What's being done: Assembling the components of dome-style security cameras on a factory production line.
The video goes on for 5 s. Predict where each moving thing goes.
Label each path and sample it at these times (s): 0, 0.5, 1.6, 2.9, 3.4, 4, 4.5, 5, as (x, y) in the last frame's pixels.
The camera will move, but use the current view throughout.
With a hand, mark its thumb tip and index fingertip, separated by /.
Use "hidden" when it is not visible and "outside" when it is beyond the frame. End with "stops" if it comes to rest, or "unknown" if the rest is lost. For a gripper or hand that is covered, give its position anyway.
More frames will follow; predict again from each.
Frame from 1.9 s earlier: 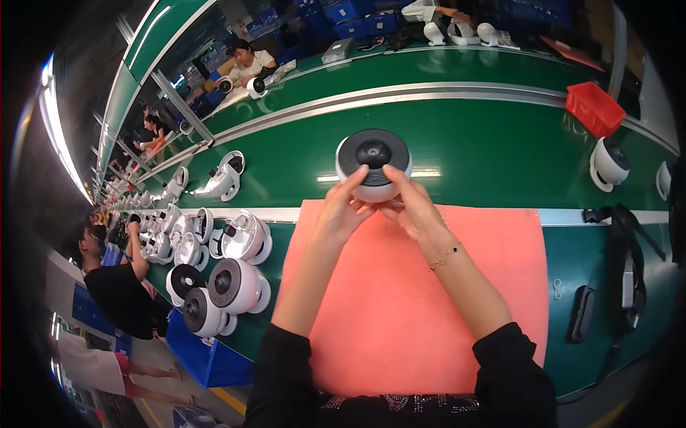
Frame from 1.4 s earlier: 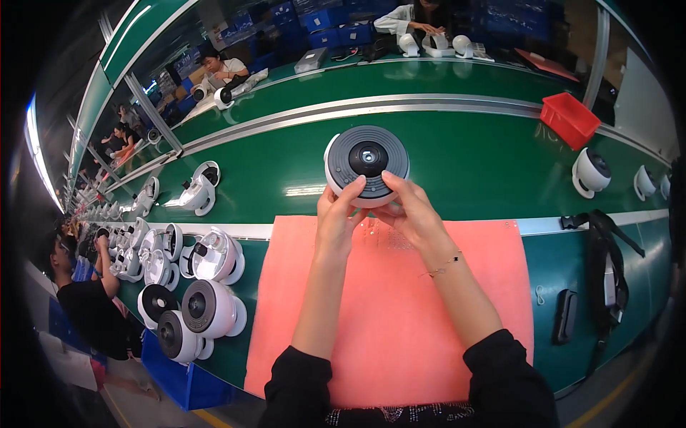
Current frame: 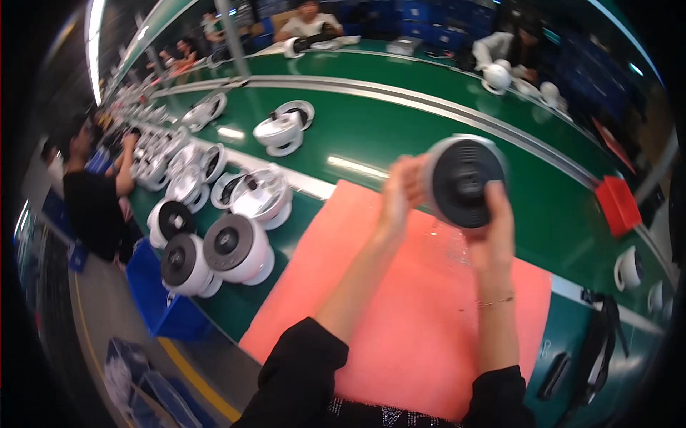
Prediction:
assembled white dome camera: (466, 182) (522, 203) (556, 243) stops
white camera body with stand: (279, 133) (279, 133) (414, 180) (404, 337) stops
black-faced dome camera cover: (297, 113) (297, 113) (495, 223) (416, 409) (413, 400) (407, 410) (419, 380) (414, 352)
left hand: (404, 155)/(429, 158) (372, 138)/(338, 160) (366, 146)/(387, 171) (377, 417)/(385, 386) (376, 417)/(378, 377) (371, 425)/(364, 396) (372, 409)/(365, 368) (372, 382)/(383, 359)
right hand: (492, 189)/(485, 172) (543, 203)/(522, 205) (501, 256)/(512, 240) (434, 415)/(445, 379) (434, 412)/(446, 375) (421, 420)/(434, 381) (446, 406)/(456, 346) (442, 366)/(439, 304)

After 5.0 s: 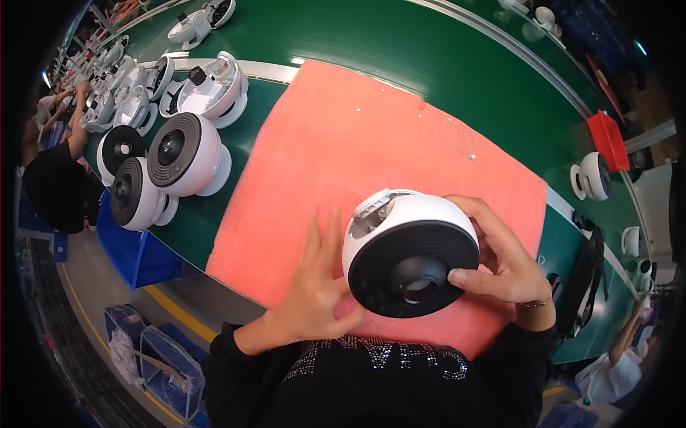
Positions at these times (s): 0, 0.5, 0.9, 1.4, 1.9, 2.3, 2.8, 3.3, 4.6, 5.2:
white camera body with stand: (384, 219) (388, 211) (382, 211) (378, 212) (377, 212) (394, 216) (408, 131) (448, 14) (530, 110) (569, 119)
black-faced dome camera cover: (413, 262) (404, 257) (402, 246) (398, 248) (394, 249) (410, 273) (550, 311) (546, 48) (538, 96) (581, 105)
white camera body with stand: (190, 29) (190, 29) (190, 29) (190, 29) (190, 29) (190, 29) (190, 29) (190, 29) (270, 27) (395, 32)
black-faced dome camera cover: (220, 12) (220, 12) (220, 12) (220, 12) (220, 12) (220, 12) (220, 12) (220, 12) (311, 10) (479, 72)
left hand: (363, 300)/(373, 271) (368, 291)/(343, 257) (370, 275)/(334, 265) (372, 277)/(332, 267) (374, 276)/(328, 264) (392, 286)/(370, 210) (360, 229)/(335, 124) (284, 83)/(311, 45) (263, 28)/(254, 34) outside/(351, 14)
right hand: (451, 282)/(442, 200) (443, 266)/(447, 215) (429, 193)/(457, 211) (422, 288)/(396, 252) (410, 293)/(377, 243) (424, 267)/(423, 191) (412, 224)/(432, 92) (381, 150)/(451, 26) (508, 93)/(488, 109) (466, 140)/(465, 106)

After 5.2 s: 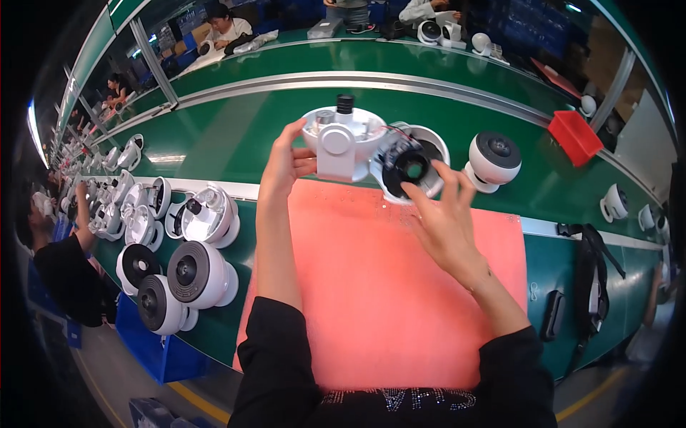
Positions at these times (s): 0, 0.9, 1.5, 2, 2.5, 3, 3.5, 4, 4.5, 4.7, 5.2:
white camera body with stand: (343, 139) (393, 304) (393, 304) (383, 280) (380, 278) (380, 276) (369, 288) (363, 287) (379, 304) (380, 300) (404, 300)
black-faced dome camera cover: (412, 164) (439, 315) (409, 318) (399, 311) (399, 307) (401, 308) (394, 315) (392, 312) (400, 316) (404, 317) (415, 347)
left hand: (296, 117)/(306, 127) (385, 283)/(391, 267) (372, 362)/(373, 325) (368, 339)/(342, 325) (371, 336)/(337, 331) (375, 327)/(336, 328) (374, 332)/(337, 327) (376, 327)/(331, 326) (387, 321)/(387, 295) (391, 327)/(379, 280) (391, 364)/(368, 285)
right hand: (425, 217)/(414, 190) (474, 308)/(460, 276) (432, 311)/(428, 282) (420, 277)/(444, 289) (418, 270)/(447, 280) (421, 268)/(442, 279) (414, 334)/(393, 312) (400, 330)/(385, 283) (424, 276)/(423, 274) (427, 281)/(448, 279) (434, 336)/(466, 303)

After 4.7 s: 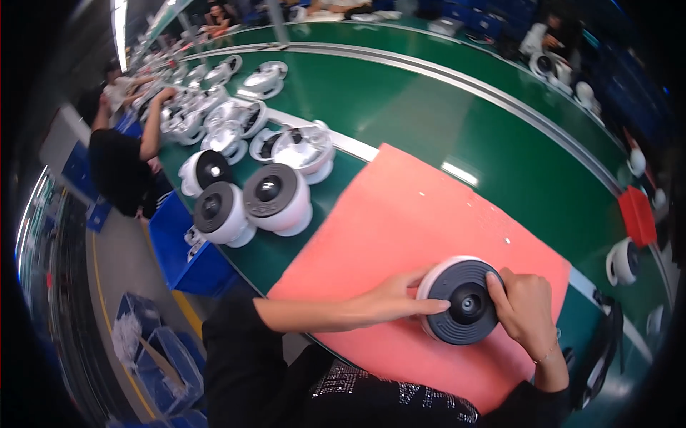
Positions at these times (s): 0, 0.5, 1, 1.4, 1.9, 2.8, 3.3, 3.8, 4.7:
white camera body with stand: (442, 284) (470, 287) (462, 281) (477, 281) (472, 182) (512, 161) (544, 161) (527, 144) (504, 157)
black-faced dome camera cover: (464, 302) (467, 329) (466, 319) (476, 321) (484, 239) (521, 167) (571, 209) (530, 135) (504, 134)
left hand: (447, 309)/(446, 266) (433, 342)/(447, 262) (434, 338)/(441, 262) (437, 338)/(453, 266) (416, 260)/(405, 172) (440, 173)/(439, 148) (496, 226)/(467, 138) (453, 145)/(463, 133) (449, 135)/(470, 144)
right hand: (487, 282)/(502, 289) (479, 331)/(512, 314) (477, 310)/(509, 295) (462, 331)/(497, 260) (472, 280)/(509, 179) (470, 185)/(514, 155) (561, 192)/(550, 161) (496, 188)/(535, 140) (480, 196)/(511, 154)

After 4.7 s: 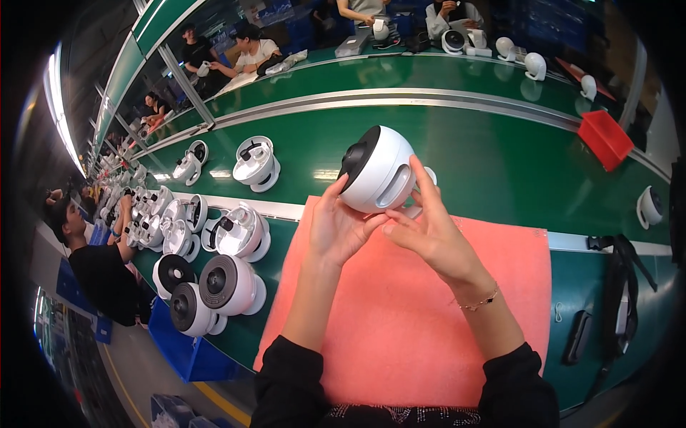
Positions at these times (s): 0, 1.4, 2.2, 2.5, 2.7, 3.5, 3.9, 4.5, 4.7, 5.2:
white camera body with stand: (390, 177) (435, 136) (498, 187) stops
black-faced dome camera cover: (362, 160) (414, 150) (503, 173) stops
white camera body with stand: (255, 167) (255, 167) (292, 159) (335, 161) (353, 177) (393, 301) stops
black-faced dome camera cover: (257, 148) (257, 148) (307, 132) (391, 156) (407, 224) (406, 368) (407, 378) (402, 373) (391, 372) (393, 372)
left hand: (343, 174)/(375, 169) (354, 167)/(327, 166) (273, 169)/(281, 171) (292, 153)/(307, 163) (303, 148)/(323, 162) (433, 249)/(435, 249) (375, 392)/(372, 345) (375, 389)/(372, 353) (370, 391)/(365, 352) (370, 388)/(357, 367)
right hand: (386, 226)/(416, 161) (434, 173)/(451, 146) (449, 177)/(453, 165) (439, 227)/(428, 182) (468, 247)/(454, 223) (439, 378)/(438, 352) (437, 384)/(438, 360) (434, 387)/(429, 349) (424, 388)/(423, 352) (416, 391)/(411, 353)

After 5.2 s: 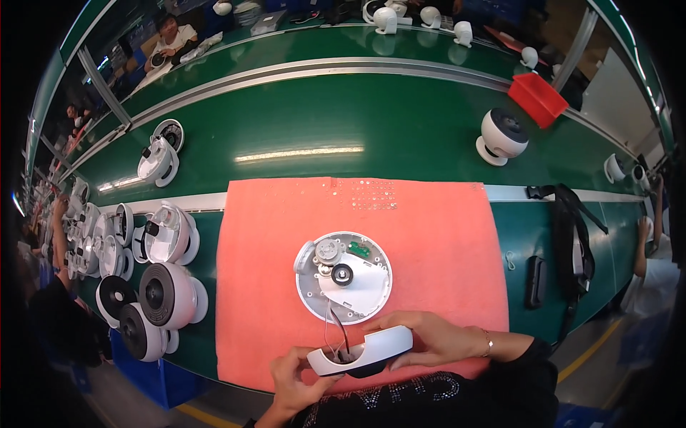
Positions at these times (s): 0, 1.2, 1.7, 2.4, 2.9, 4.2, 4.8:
white camera body with stand: (343, 277) (343, 277) (343, 277) (305, 265) (303, 269) (302, 275) (272, 236)
black-faced dome camera cover: (361, 354) (376, 351) (360, 267) (319, 279) (316, 278) (305, 275) (275, 284)
left hand: (342, 372)/(321, 355) (357, 374)/(337, 342) (343, 330)/(330, 297) (326, 306)/(297, 312) (317, 301)/(282, 316) (305, 284)/(306, 282) (300, 302)/(244, 229)
right hand: (390, 366)/(373, 328) (421, 356)/(411, 311) (388, 223)/(370, 222) (341, 236)/(346, 234) (334, 231)/(359, 230) (332, 243)/(324, 226) (298, 274)/(287, 201)

